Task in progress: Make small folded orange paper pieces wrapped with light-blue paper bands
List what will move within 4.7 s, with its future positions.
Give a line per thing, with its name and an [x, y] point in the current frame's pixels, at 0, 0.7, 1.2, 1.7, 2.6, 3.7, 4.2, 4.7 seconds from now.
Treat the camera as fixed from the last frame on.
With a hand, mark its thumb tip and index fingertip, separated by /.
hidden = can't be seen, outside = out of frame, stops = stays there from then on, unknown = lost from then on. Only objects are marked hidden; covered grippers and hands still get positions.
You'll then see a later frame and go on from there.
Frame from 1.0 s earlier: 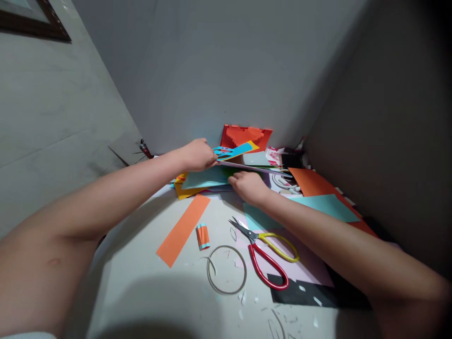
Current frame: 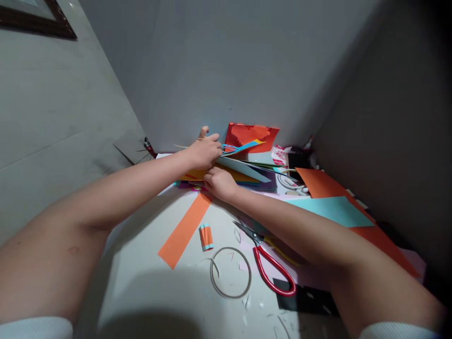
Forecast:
stack of colored paper sheets: [227, 162] [231, 164] [229, 164] [233, 161] [236, 159] [236, 156] [237, 152] [234, 145]
yellow paper sheet with cutouts: [198, 177] [206, 195] [207, 197] stops
left hand: [213, 156]/[213, 160] [218, 166]/[219, 161] [212, 186]/[232, 162] [210, 173]/[233, 155] [212, 166]/[234, 171] [211, 160]/[232, 163] [215, 156]/[227, 155] [210, 151]/[226, 149]
right hand: [204, 187]/[202, 179] [223, 196]/[224, 193] [227, 193]/[222, 187] [248, 178]/[240, 177] [241, 172]/[242, 166] [230, 167]/[229, 160] unknown

